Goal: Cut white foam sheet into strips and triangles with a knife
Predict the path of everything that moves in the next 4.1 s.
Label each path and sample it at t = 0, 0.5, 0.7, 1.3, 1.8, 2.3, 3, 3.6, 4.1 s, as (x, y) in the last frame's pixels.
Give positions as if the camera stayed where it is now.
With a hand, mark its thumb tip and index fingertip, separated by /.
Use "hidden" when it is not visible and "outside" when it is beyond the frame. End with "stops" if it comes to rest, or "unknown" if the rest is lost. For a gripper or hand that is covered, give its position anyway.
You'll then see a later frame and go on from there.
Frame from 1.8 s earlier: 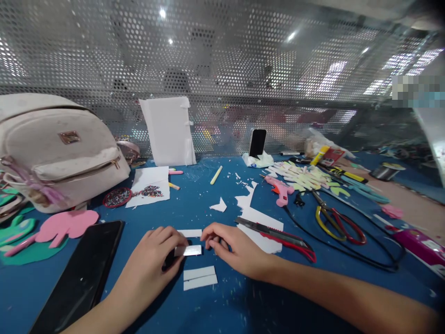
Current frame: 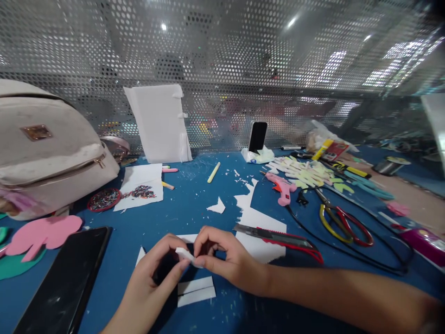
white foam strip: (188, 258) (191, 261) (195, 264) (195, 267) (183, 251) (183, 253) (182, 250) (184, 253) (198, 268)
left hand: (188, 254)/(190, 258) (189, 257)/(190, 263) (194, 259)/(193, 267) (192, 263)/(190, 271) (181, 247)/(182, 253) (180, 251)/(181, 257) (178, 248)/(179, 253) (182, 251)/(183, 257) (199, 266)/(204, 278)
right hand: (192, 263)/(195, 259) (194, 261)/(202, 263) (195, 260)/(198, 253) (197, 254)/(203, 256) (194, 258)/(202, 257) (195, 260)/(201, 260) (197, 250)/(200, 251) (198, 256)/(202, 260) (204, 245)/(207, 254)

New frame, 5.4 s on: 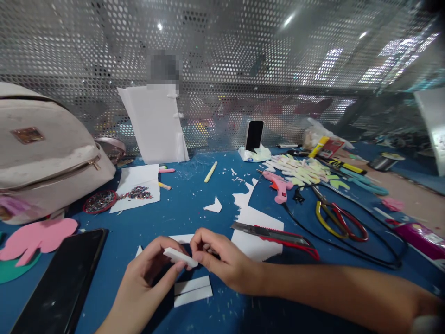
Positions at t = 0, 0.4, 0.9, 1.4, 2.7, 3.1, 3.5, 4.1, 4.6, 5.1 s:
white foam strip: (181, 258) (180, 256) (181, 258) (179, 257) (181, 258) (178, 255) (177, 256) (180, 259) (192, 267) (193, 272)
left hand: (182, 258)/(182, 258) (183, 256)/(181, 258) (183, 258)/(183, 261) (183, 257)/(182, 259) (185, 258)/(184, 261) (184, 255)/(183, 259) (177, 259)/(179, 260) (181, 259)/(182, 264) (189, 265)/(199, 272) (191, 270)/(201, 275)
right hand: (190, 257)/(197, 259) (190, 257)/(194, 258) (194, 259)/(198, 261) (194, 251)/(199, 255) (193, 257)/(199, 260) (191, 253)/(198, 256) (200, 248)/(207, 253) (247, 173)/(247, 174) (204, 251)/(195, 247) (200, 273)/(204, 270)

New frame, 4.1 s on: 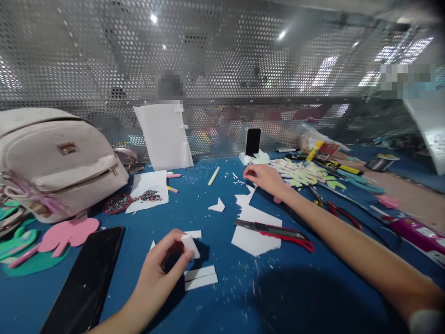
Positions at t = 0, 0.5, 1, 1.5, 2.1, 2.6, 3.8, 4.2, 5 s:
white foam strip: (191, 247) (201, 253) (202, 256) (206, 263) (206, 265) (199, 258) (198, 254) (198, 254) hidden
white foam strip: (191, 234) (191, 234) (191, 234) (191, 234) (191, 234) (191, 234) (190, 237) (195, 239) (205, 255)
left hand: (192, 245)/(193, 251) (198, 251)/(206, 256) (200, 255)/(209, 258) (202, 259)/(213, 261) (201, 262)/(212, 266) (197, 255)/(205, 260) (181, 238)/(194, 235) (191, 240)/(198, 238) (211, 258)/(205, 251)
right hand: (247, 175)/(247, 177) (210, 235)/(203, 232) (208, 254)/(211, 251) (218, 258)/(217, 262) (216, 262)/(216, 261) (218, 245)/(220, 246) (240, 176)/(234, 179) (223, 197)/(218, 198) (204, 245)/(202, 240)

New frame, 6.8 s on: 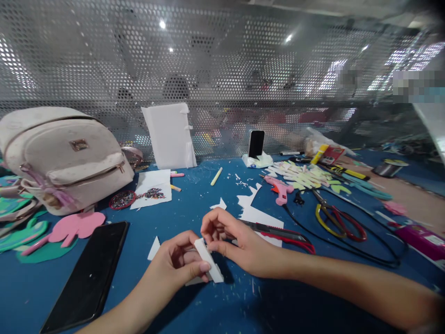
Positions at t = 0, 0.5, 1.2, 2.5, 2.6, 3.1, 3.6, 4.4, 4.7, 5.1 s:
white foam strip: (209, 261) (208, 259) (209, 261) (207, 259) (207, 259) (207, 261) (198, 247) (200, 249) (195, 243) (192, 240)
left hand: (213, 262)/(204, 253) (214, 261)/(202, 253) (215, 262)/(203, 255) (213, 259)/(203, 256) (213, 259)/(202, 255) (215, 262)/(202, 256) (204, 245)/(194, 247) (207, 246)/(197, 249) (200, 242)/(191, 244) (197, 237)/(189, 240)
right hand: (206, 244)/(203, 236) (205, 251)/(206, 233) (208, 236)/(212, 224) (207, 246)/(210, 235) (205, 246)/(210, 229) (203, 256)/(210, 237) (204, 256)/(214, 230) (207, 254)/(209, 247) (205, 243)/(214, 233) (204, 250)/(213, 232)

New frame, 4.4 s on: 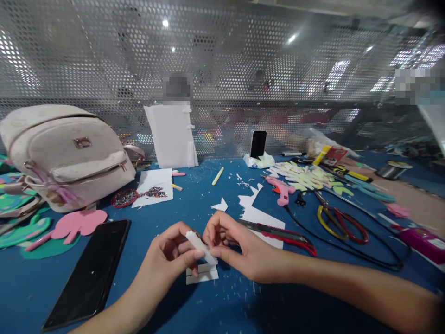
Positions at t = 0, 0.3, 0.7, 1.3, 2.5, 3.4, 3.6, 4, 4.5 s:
white foam strip: (202, 248) (196, 241) (194, 238) (194, 234) (195, 235) (199, 238) (199, 241) (202, 238) (202, 237)
left hand: (208, 245)/(198, 247) (202, 241)/(193, 242) (199, 236)/(190, 238) (197, 233)/(198, 236) (197, 234)/(198, 238) (191, 232)/(198, 234) (193, 250)/(199, 234) (205, 276)/(207, 251) (198, 265)/(205, 246)
right hand: (209, 253)/(211, 245) (207, 242)/(216, 232) (206, 248)/(214, 231) (215, 223)/(220, 217) (246, 177)/(249, 178) (210, 240)/(203, 236) (211, 241)/(204, 236) (213, 239)/(206, 237) (216, 232)/(208, 233)

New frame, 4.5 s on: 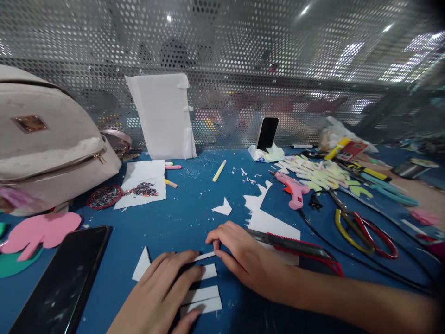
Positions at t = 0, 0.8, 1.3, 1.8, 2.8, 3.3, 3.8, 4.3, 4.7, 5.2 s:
white foam strip: (202, 306) (201, 306) (200, 299) stops
red utility knife: (294, 247) (294, 247) (294, 247) (294, 247) (331, 183) (327, 175) (250, 194) (176, 199) (175, 195) (179, 196)
left hand: (197, 305)/(206, 272) (194, 303)/(206, 262) (189, 295)/(206, 261) (186, 297)/(206, 268) (185, 300)/(208, 277) (185, 301)/(210, 280) (186, 308)/(210, 288) (185, 312)/(209, 294) (184, 311)/(208, 296) (184, 297)/(197, 293)
right hand: (219, 248)/(209, 251) (211, 312)/(201, 253) (215, 310)/(200, 257) (229, 281)/(215, 242) (347, 187)/(349, 186) (331, 177)/(328, 175) (263, 198)/(256, 192) (187, 195)/(185, 192) (198, 188)/(190, 186) (220, 297)/(216, 273)

